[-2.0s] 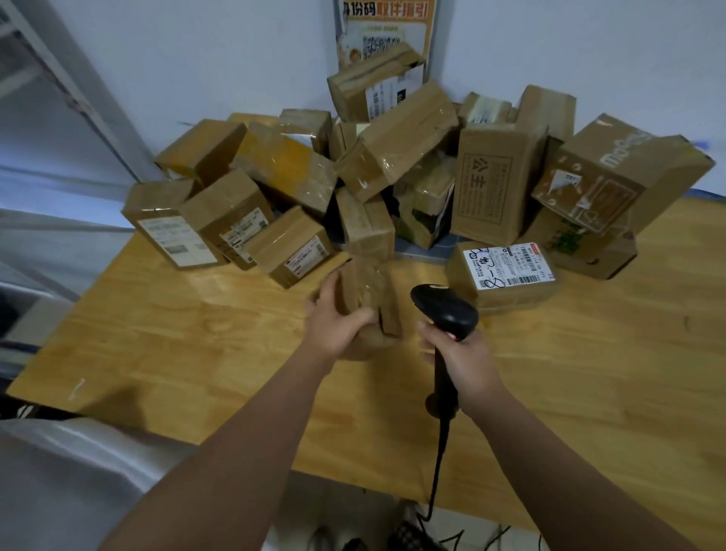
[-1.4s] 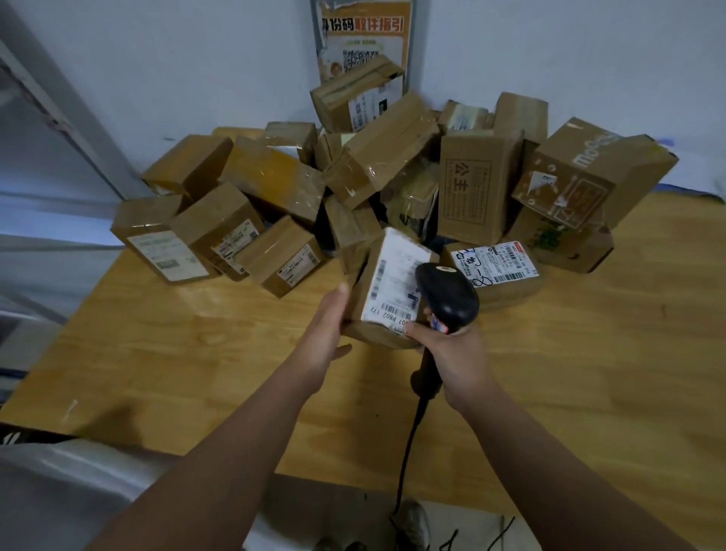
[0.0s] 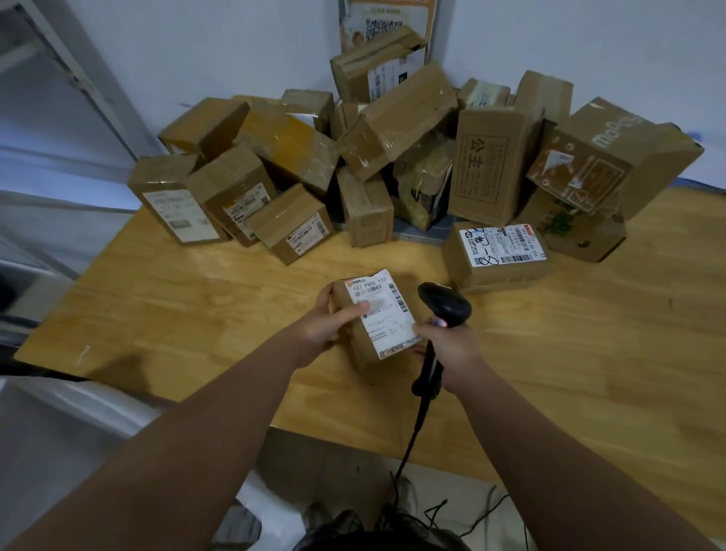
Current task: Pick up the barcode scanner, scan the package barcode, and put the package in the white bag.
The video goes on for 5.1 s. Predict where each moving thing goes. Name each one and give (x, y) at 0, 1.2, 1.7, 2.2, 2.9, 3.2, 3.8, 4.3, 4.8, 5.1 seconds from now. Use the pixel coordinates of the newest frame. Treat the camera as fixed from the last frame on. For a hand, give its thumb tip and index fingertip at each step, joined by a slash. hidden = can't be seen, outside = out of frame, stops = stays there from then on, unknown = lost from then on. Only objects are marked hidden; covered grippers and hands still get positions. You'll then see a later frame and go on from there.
black handheld barcode scanner: (442, 318) (435, 310) (455, 273) (465, 271) (395, 304) (254, 407) (211, 516) (210, 497) (216, 490) (286, 402)
small taped cardboard box with large white label: (374, 318) (377, 291) (380, 266) (367, 255) (336, 300) (200, 415) (156, 523) (184, 478) hidden hidden
left hand: (370, 304)/(344, 284) (391, 298)/(343, 245) (380, 278)/(354, 214) (368, 271)/(347, 204) (347, 307)/(292, 250) (208, 425)/(150, 365) (174, 521)/(125, 495) (195, 464)/(160, 459) (154, 507)/(132, 476) (209, 417)/(188, 371)
right hand: (412, 329)/(422, 326) (414, 314)/(421, 342) (434, 283)/(441, 308) (442, 283)/(448, 308) (373, 315)/(385, 345) (233, 422)/(243, 452) (205, 539)/outside (210, 519)/(212, 520) (208, 517)/(217, 533) (277, 424)/(287, 451)

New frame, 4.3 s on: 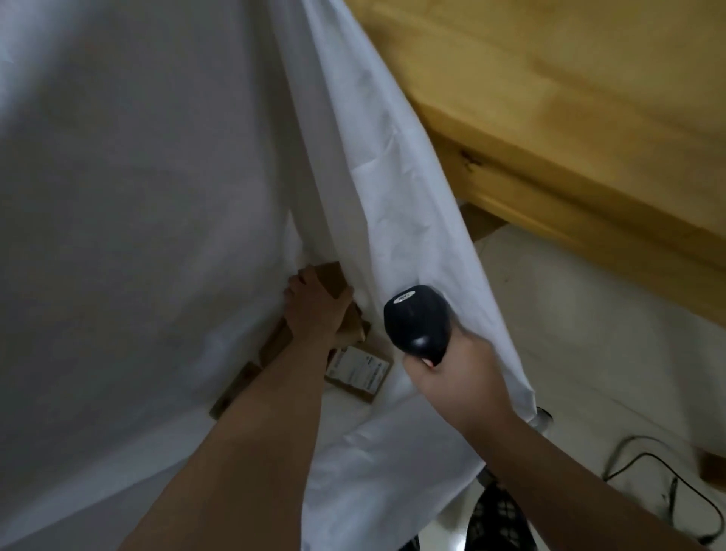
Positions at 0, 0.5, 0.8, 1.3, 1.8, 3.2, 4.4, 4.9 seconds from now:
black handheld barcode scanner: (419, 325) (568, 303) outside hidden outside outside outside (475, 368)
small oblong cardboard box with white label: outside outside outside outside outside outside outside (315, 350)
left hand: (350, 285)/(305, 266) (407, 299)/(358, 239) outside outside outside outside outside (316, 413)/(258, 326)
right hand: (409, 354)/(428, 356) (526, 348)/(582, 383) outside outside outside outside outside (449, 427)/(507, 471)

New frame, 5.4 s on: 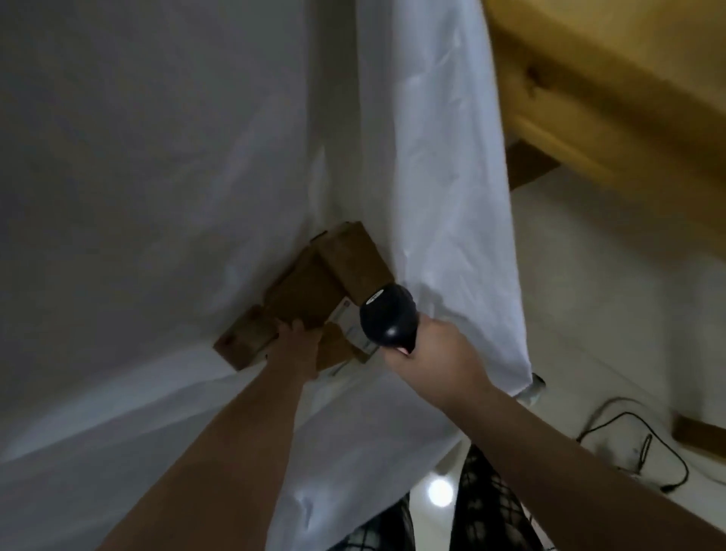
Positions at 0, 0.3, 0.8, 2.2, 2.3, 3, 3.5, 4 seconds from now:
black handheld barcode scanner: (390, 318) (379, 312) (661, 248) outside outside outside hidden outside
small oblong cardboard box with white label: (331, 344) (329, 346) (371, 375) stops
left hand: (318, 370)/(320, 326) (317, 345)/(310, 320) (495, 242)/(485, 189) outside outside outside outside outside
right hand: (383, 342)/(401, 338) (375, 336)/(392, 324) (603, 305)/(674, 339) outside outside outside outside outside

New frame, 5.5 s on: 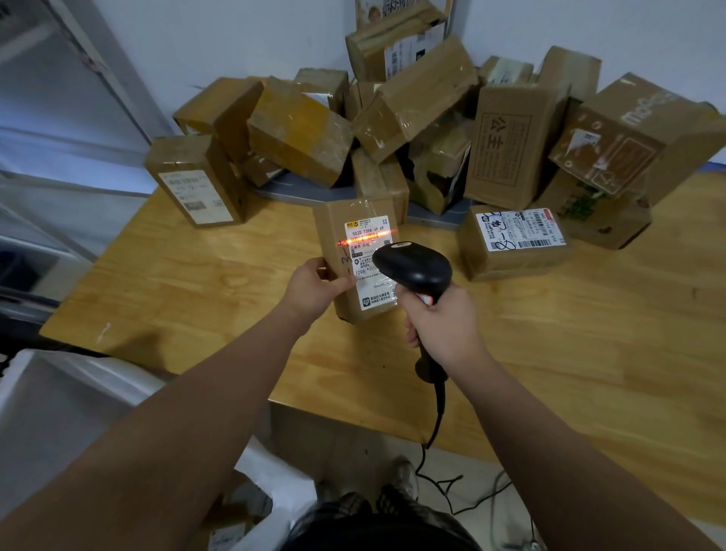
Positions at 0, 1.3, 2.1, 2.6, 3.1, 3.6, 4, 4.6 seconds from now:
black handheld barcode scanner: (417, 281) (224, 485) (211, 503) (205, 488) (333, 383) (581, 277) (609, 267) (535, 284)
medium cardboard box with yellow-marked label: (358, 257) (107, 506) outside outside hidden hidden hidden hidden
cardboard box with handwriting on its label: (514, 240) (514, 240) (514, 240) (514, 240) (514, 240) (514, 240) (519, 238) (477, 289)
left hand: (353, 276)/(335, 262) outside/(79, 538) outside (167, 541)/(167, 533) (248, 403)/(254, 375) (464, 283)/(457, 254) (514, 265)/(490, 196) (471, 311)/(430, 282)
right hand: (398, 285)/(405, 294) (200, 522)/(221, 539) (207, 520)/(220, 481) (199, 510)/(217, 482) (323, 406)/(341, 406) (558, 283)/(567, 301) (582, 268)/(584, 274) (500, 292)/(505, 282)

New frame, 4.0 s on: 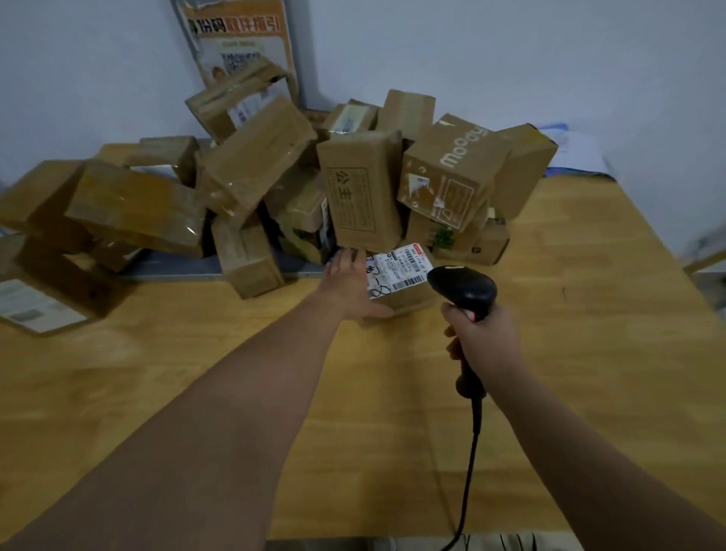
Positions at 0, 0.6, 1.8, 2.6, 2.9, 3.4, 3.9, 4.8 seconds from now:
black handheld barcode scanner: (466, 302) (405, 334) (340, 349) (320, 352) (313, 354) (323, 354) (339, 359) (271, 402)
cardboard box with handwriting on its label: (395, 279) (356, 347) (278, 349) (260, 337) (260, 338) (261, 336) (240, 325) (198, 363)
left hand: (392, 310)/(358, 242) (352, 374)/(310, 349) (246, 322)/(226, 314) (232, 314)/(210, 302) (231, 312)/(209, 300) (235, 314)/(210, 301) (214, 302)/(186, 292) (157, 344)/(122, 335)
right hand: (443, 309)/(448, 313) (372, 350)/(378, 336) (318, 366)/(330, 351) (303, 364)/(313, 385) (298, 369)/(308, 388) (310, 374)/(316, 389) (326, 384)/(328, 405) (263, 431)/(264, 454)

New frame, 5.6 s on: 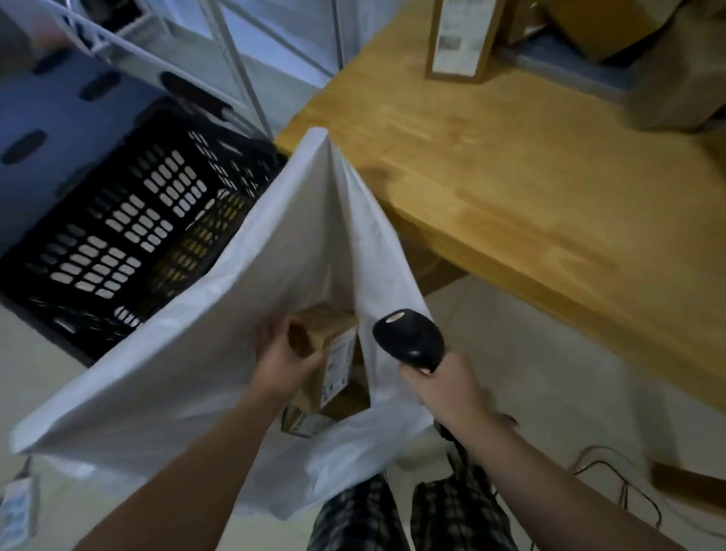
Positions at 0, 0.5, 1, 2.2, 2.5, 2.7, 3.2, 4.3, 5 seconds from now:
black handheld barcode scanner: (411, 341) (400, 327) (411, 324) outside outside outside outside outside outside
cardboard box with handwriting on its label: (324, 354) (335, 300) (348, 300) hidden hidden hidden hidden hidden hidden
cardboard box with white moody print: hidden hidden hidden outside outside outside (678, 228) (682, 164) (659, 181)
left hand: (329, 345)/(304, 321) (350, 302)/(340, 282) (338, 316)/(338, 294) outside outside outside outside/(713, 189) outside/(721, 86) outside/(657, 137)
right hand: (399, 364)/(416, 381) (393, 345)/(397, 328) (403, 347)/(415, 356) outside outside outside outside outside outside

